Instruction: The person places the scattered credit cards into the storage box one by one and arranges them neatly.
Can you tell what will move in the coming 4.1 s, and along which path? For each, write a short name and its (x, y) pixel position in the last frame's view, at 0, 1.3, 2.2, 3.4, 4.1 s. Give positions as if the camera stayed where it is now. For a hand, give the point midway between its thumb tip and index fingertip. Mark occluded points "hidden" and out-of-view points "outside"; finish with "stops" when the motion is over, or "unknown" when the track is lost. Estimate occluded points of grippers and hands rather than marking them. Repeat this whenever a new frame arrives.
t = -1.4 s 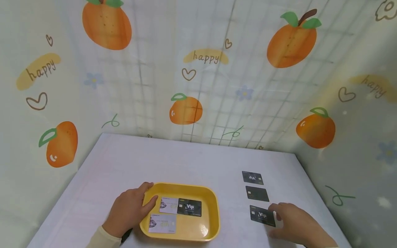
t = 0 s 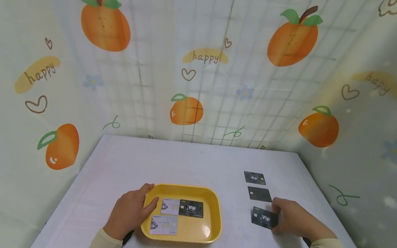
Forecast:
black VIP card: (265, 218) (244, 202) (196, 214) (193, 221) (194, 222)
right hand: (280, 217) (256, 205) (212, 211) (212, 211) (261, 191)

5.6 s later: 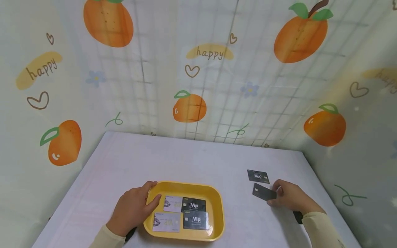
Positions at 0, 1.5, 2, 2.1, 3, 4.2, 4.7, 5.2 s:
plain black chip card: (264, 193) (265, 193) (253, 187) (249, 185) (189, 200) (166, 211) stops
right hand: (279, 193) (279, 194) (268, 189) (263, 188) (209, 200) (189, 209) (202, 198) (240, 185)

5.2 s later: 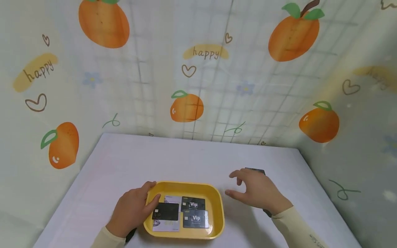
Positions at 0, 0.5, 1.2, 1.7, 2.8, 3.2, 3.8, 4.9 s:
black VIP card: (257, 170) (257, 170) (257, 170) (256, 174) (257, 175) (257, 175) (241, 170) (195, 204)
right hand: (238, 182) (263, 177) (269, 174) (270, 176) (272, 176) (270, 177) (255, 174) (215, 203)

